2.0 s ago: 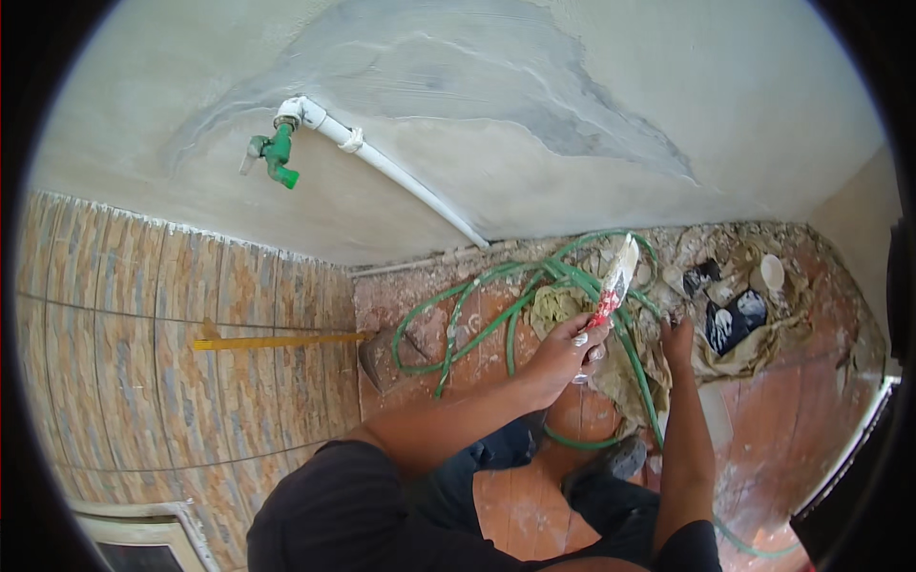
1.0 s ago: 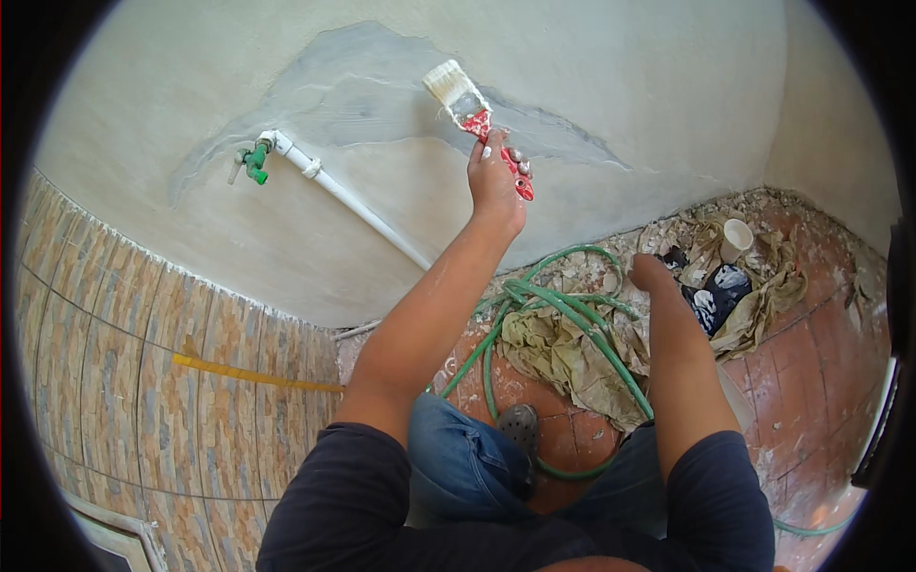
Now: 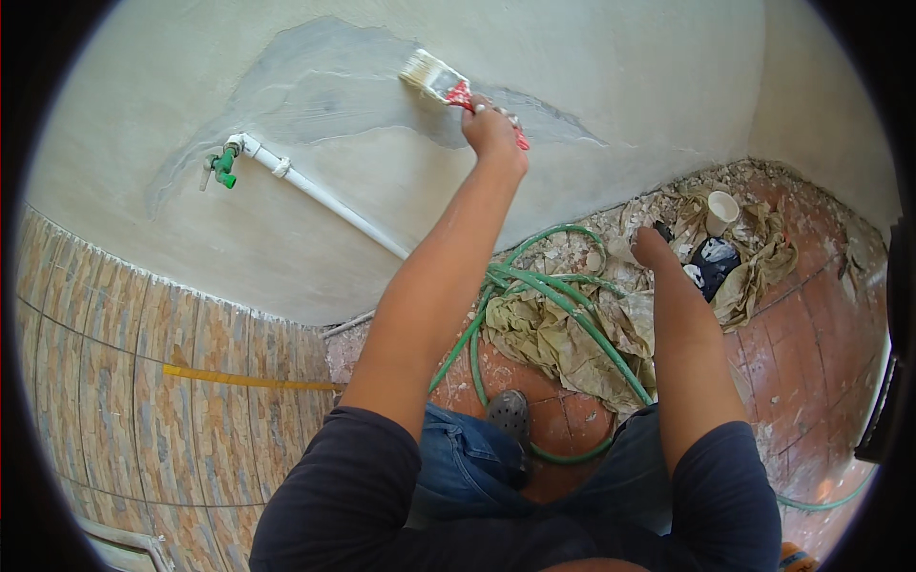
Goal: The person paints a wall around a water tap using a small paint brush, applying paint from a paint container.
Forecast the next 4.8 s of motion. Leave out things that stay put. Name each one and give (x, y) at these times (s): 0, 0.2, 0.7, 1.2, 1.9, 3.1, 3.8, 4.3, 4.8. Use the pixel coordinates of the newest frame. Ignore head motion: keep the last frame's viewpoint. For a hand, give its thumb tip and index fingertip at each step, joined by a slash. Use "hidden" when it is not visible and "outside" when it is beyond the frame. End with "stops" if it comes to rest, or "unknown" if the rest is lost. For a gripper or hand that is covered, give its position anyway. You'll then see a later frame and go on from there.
small paint brush with red handle: (458, 96) (552, 144) (517, 212) (591, 168) (525, 262) (477, 244) (415, 253) (419, 245) (425, 244)
small white plastic paint cup: (721, 212) (721, 212) (721, 212) (721, 212) (713, 213) (662, 208) (514, 286) (507, 319) (514, 308)
left hand: (476, 96)/(487, 102) (565, 144)/(576, 153) (519, 217)/(520, 211) (602, 170)/(594, 168) (522, 265)/(520, 257) (486, 243)/(480, 242) (407, 238)/(412, 244) (413, 233)/(416, 246) (418, 231)/(420, 243)
right hand: (636, 247)/(641, 241) (639, 245)/(644, 241) (693, 218)/(701, 218) (670, 239)/(671, 236) (703, 220)/(735, 206) (662, 212)/(666, 159) (528, 303)/(502, 267) (526, 334)/(499, 304) (527, 323)/(508, 291)

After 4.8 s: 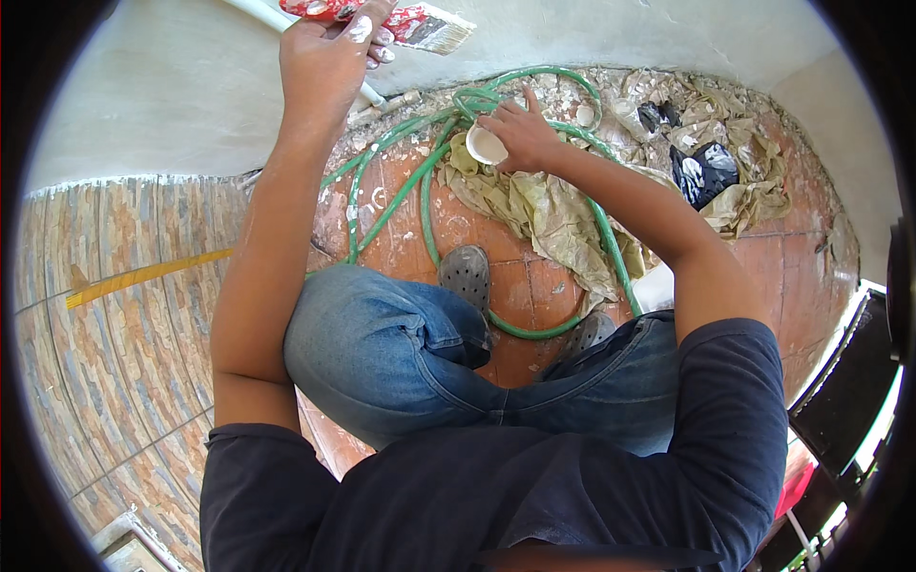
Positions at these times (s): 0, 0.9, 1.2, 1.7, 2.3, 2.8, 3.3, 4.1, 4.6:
small paint brush with red handle: (386, 19) (430, 88) (458, 107) (505, 130) (469, 109) (465, 117) (454, 112) (457, 59) outside
left hand: outside/(379, 17) (434, 73)/(430, 80) (455, 103)/(450, 105) (512, 136)/(497, 129) (467, 96)/(465, 103) (467, 106)/(462, 114) (445, 93)/(445, 99) (449, 40)/(451, 46) outside
right hand: (504, 168)/(483, 122) (515, 178)/(490, 130) (562, 71)/(559, 63) (666, 119)/(672, 116) (644, 106)/(659, 104) stops

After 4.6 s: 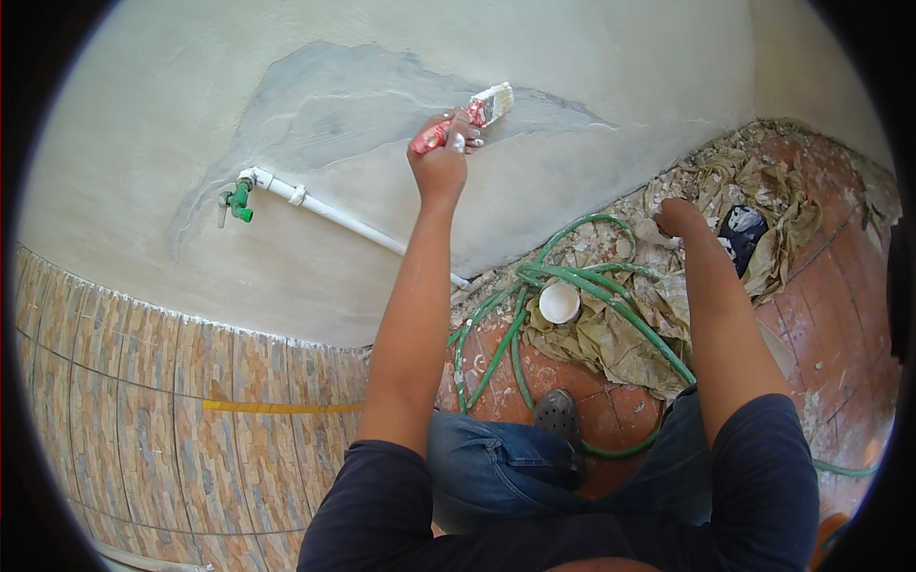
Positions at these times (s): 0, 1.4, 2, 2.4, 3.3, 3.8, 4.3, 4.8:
small paint brush with red handle: (467, 119) (498, 125) (391, 98) (420, 107) (404, 98) (473, 113) (319, 115) (576, 142)
left hand: (463, 116)/(466, 114) (505, 134)/(504, 129) (395, 103)/(395, 101) (419, 103)/(420, 104) (403, 99)/(404, 103) (470, 116)/(473, 116) (323, 114)/(325, 116) (578, 146)/(575, 140)

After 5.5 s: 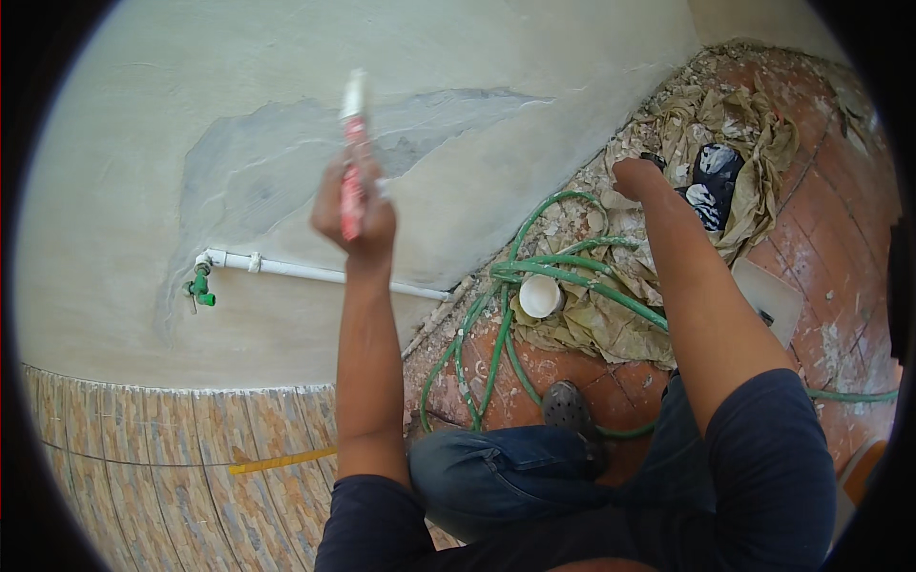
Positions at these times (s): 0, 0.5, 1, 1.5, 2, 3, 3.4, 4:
small paint brush with red handle: (353, 147) (487, 118) (424, 138) (522, 111) (366, 182) (247, 219) (518, 284) (505, 288)
left hand: (371, 151)/(366, 146) (492, 117)/(489, 119) (434, 150)/(430, 136) (527, 116)/(525, 111) (373, 189)/(373, 181) (244, 227)/(251, 226) (524, 285)/(521, 283) (502, 279)/(503, 284)
right hand: (617, 186)/(624, 179) (621, 181)/(626, 173) (612, 189)/(619, 181) (628, 178)/(629, 173) (621, 184)/(620, 175) (618, 176)/(610, 172) (621, 164)/(623, 156) (618, 166)/(617, 154)

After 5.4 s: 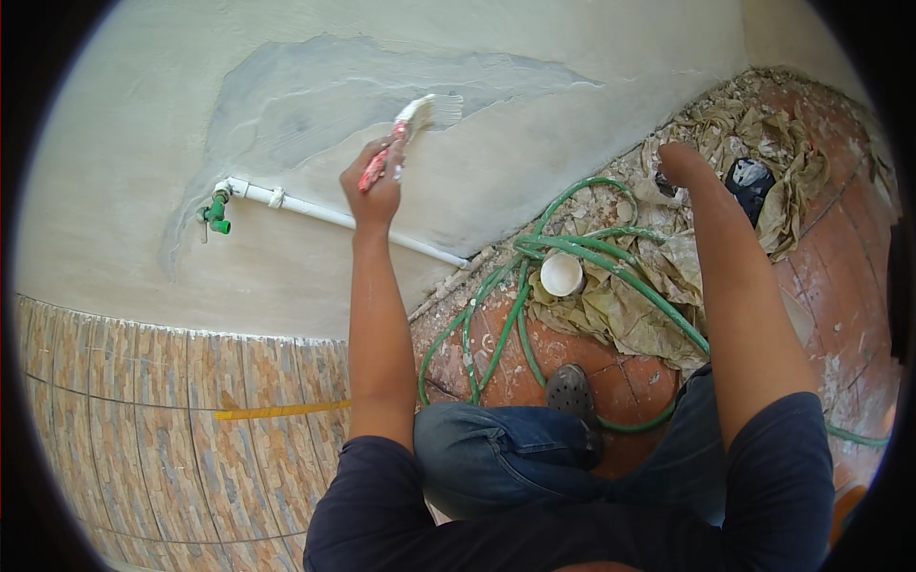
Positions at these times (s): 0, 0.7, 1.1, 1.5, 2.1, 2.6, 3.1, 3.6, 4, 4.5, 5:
small paint brush with red handle: (398, 137) (411, 139) (446, 155) (370, 161) (362, 154) (461, 120) (474, 123) (300, 140) (506, 119) (328, 143) (478, 120)
left hand: (396, 145)/(397, 140) (411, 147)/(410, 142) (442, 164)/(440, 157) (379, 167)/(376, 162) (372, 161)/(370, 157) (468, 127)/(465, 124) (477, 128)/(474, 126) (314, 140)/(315, 138) (509, 125)/(504, 119) (339, 148)/(344, 146) (482, 124)/(483, 121)

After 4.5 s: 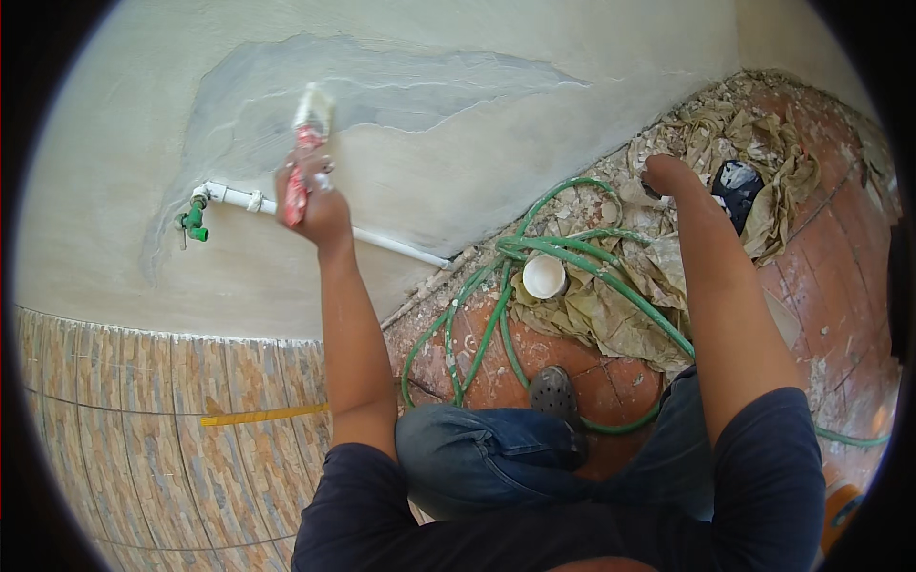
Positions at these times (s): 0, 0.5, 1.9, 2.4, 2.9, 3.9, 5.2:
small paint brush with red handle: (305, 147) (461, 122) (327, 163) (222, 201) (380, 153) (268, 186) (493, 236)
left hand: (315, 153)/(321, 150) (464, 126)/(465, 122) (327, 171)/(330, 169) (236, 198)/(234, 194) (384, 162)/(383, 153) (270, 187)/(270, 184) (494, 223)/(493, 230)
right hand: (648, 176)/(656, 174) (654, 183)/(647, 174) (657, 180)/(656, 174) (653, 180)/(657, 175) (650, 182)/(645, 166) (642, 175)/(654, 178) (651, 156)/(639, 144)

